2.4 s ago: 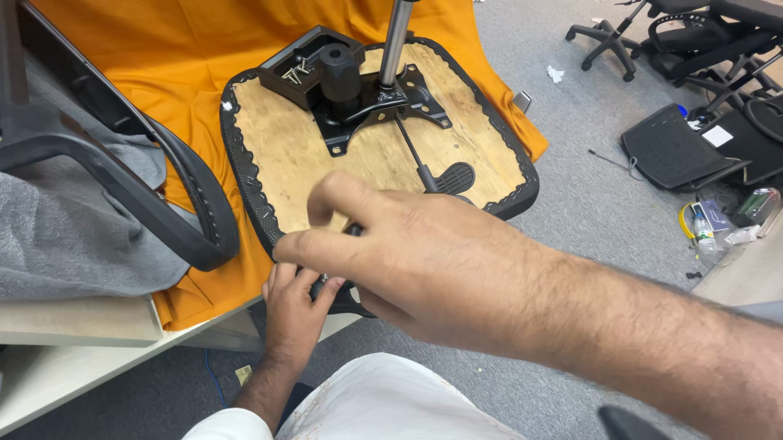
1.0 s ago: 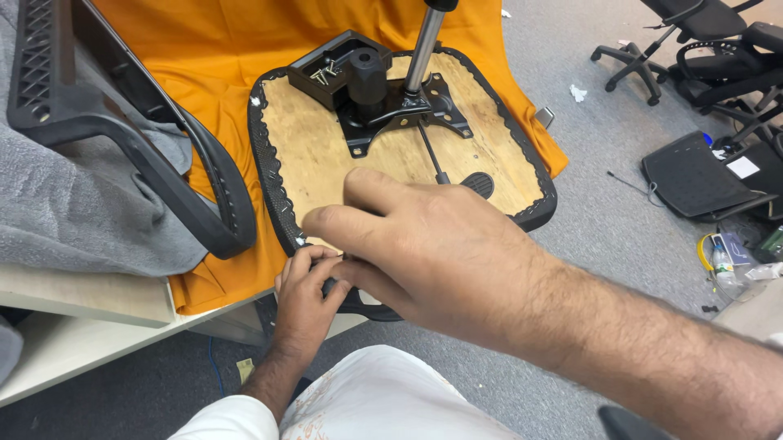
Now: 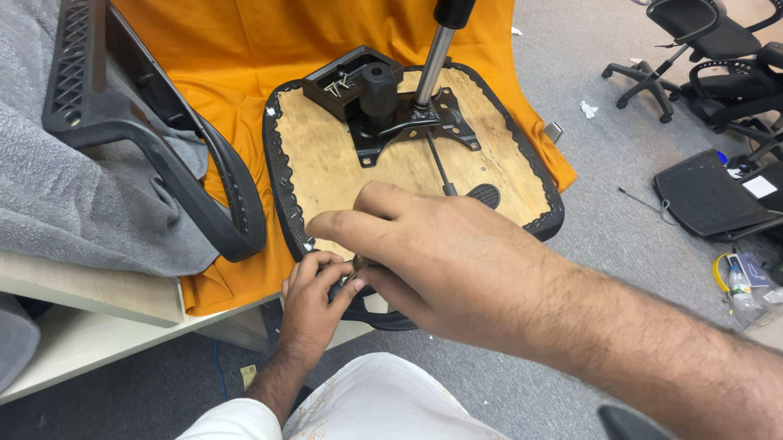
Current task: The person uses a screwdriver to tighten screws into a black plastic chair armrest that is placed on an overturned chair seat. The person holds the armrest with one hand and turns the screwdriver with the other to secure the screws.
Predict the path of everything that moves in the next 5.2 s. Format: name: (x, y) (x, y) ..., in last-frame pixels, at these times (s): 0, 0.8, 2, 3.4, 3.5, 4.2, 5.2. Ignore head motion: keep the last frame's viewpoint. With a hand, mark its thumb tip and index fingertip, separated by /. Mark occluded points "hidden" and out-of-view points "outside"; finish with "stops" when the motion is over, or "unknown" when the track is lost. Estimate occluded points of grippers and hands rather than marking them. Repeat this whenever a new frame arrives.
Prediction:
black-handled screwdriver: (363, 262) hidden (364, 267) hidden hidden hidden (380, 256)
left hand: (361, 284)/(353, 269) (358, 285)/(350, 269) (348, 290)/(347, 270) (352, 289)/(343, 269) (349, 289)/(343, 267) (355, 284)/(339, 256) (357, 290)/(345, 277)
right hand: (346, 287)/(305, 226) (354, 284)/(318, 239) (348, 287)/(327, 239) (344, 294)/(289, 238) (343, 296)/(320, 238) (355, 289)/(301, 247) (359, 288)/(312, 217)

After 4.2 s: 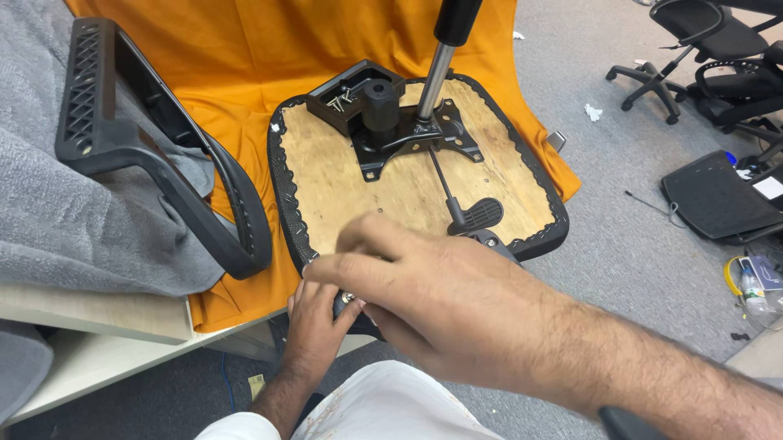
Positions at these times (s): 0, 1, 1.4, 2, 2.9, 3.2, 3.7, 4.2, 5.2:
black-handled screwdriver: hidden (386, 280) (371, 296) (377, 289) (383, 284) (384, 285) (383, 291) (383, 277) (382, 271)
left hand: (365, 299)/(348, 271) (367, 305)/(355, 292) stops
right hand: (362, 315)/(308, 275) (366, 313)/(318, 244) (358, 322)/(329, 266) (361, 326)/(337, 244) (372, 318)/(359, 268) (368, 317)/(350, 261) (365, 321)/(346, 257) (361, 308)/(326, 231) (369, 298)/(322, 232)

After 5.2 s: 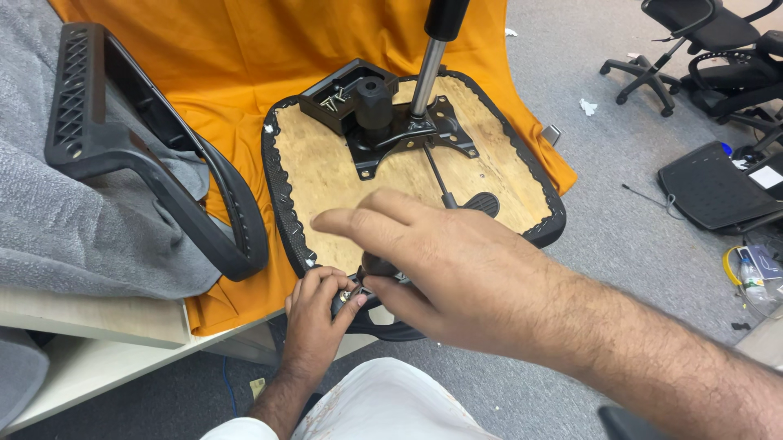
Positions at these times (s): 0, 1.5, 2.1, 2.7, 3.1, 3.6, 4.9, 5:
black-handled screwdriver: (378, 265) (385, 256) (387, 259) (382, 281) (373, 285) (362, 289) (368, 276) (362, 276)
right hand: (366, 292)/(318, 228) (377, 282)/(356, 221) (370, 285)/(365, 229) (353, 301)/(349, 251) (345, 298)/(284, 245) (336, 308)/(309, 259) (345, 297)/(287, 232) (345, 299)/(308, 236)

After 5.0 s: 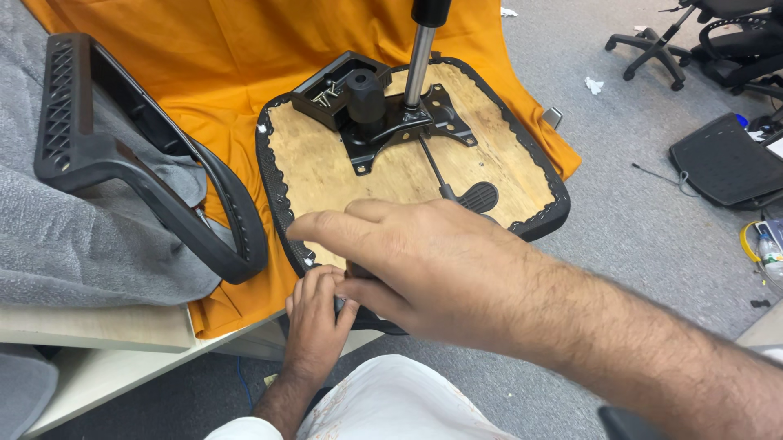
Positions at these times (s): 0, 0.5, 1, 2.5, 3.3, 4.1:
black-handled screwdriver: (357, 270) hidden hidden (350, 257) (360, 256) (439, 212)
right hand: (341, 294)/(301, 232) (329, 295)/(282, 239) (348, 298)/(271, 254) (344, 277)/(273, 210) (340, 279)/(327, 226) (416, 217)/(405, 178)

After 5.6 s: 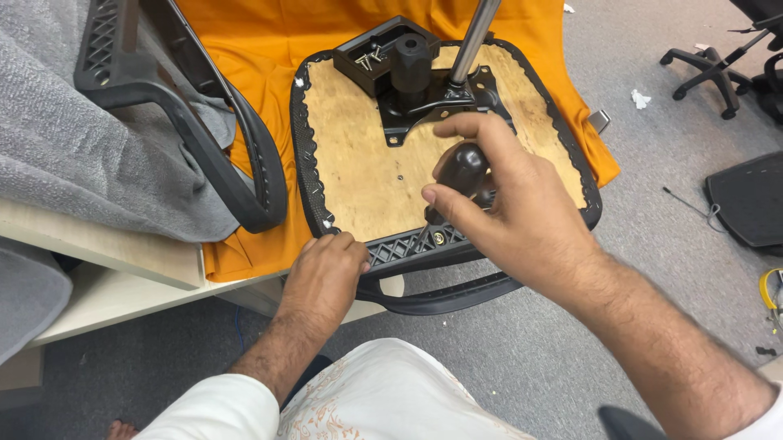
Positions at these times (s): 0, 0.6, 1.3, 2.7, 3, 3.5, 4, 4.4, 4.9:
black-handled screwdriver: (455, 181) (400, 237) (393, 251) (392, 256) (395, 256) (456, 203) (466, 230) (466, 229) (462, 235)
left hand: (362, 263)/(359, 264) (358, 248)/(320, 227) (361, 248)/(357, 258) (357, 222)/(339, 245) (366, 230)/(331, 238) (360, 232)/(335, 233) stops
right hand: (435, 190)/(440, 136) (382, 255)/(396, 248) (374, 276)/(389, 266) (374, 275)/(389, 252) (382, 282)/(384, 253) (464, 170)/(479, 151) (497, 195)/(515, 195) (495, 195)/(514, 194) (489, 222)/(516, 209)

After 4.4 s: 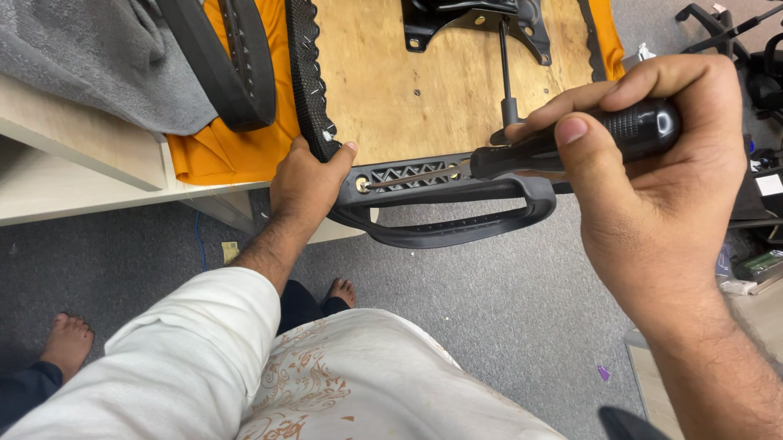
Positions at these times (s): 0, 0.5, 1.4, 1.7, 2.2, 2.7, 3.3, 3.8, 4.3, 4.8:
black-handled screwdriver: (526, 155) (521, 161) (500, 180) (473, 223) (508, 187) (504, 189) (489, 187) (455, 191) (425, 190) (461, 196)
right hand: (577, 116)/(610, 117) (557, 150)/(612, 134) (522, 197)/(578, 164) (477, 243)/(510, 211) (540, 201)/(600, 174) (516, 206)/(576, 174) (496, 216)/(525, 176) (487, 224)/(512, 185) (409, 209)/(340, 108) (483, 216)/(493, 188)

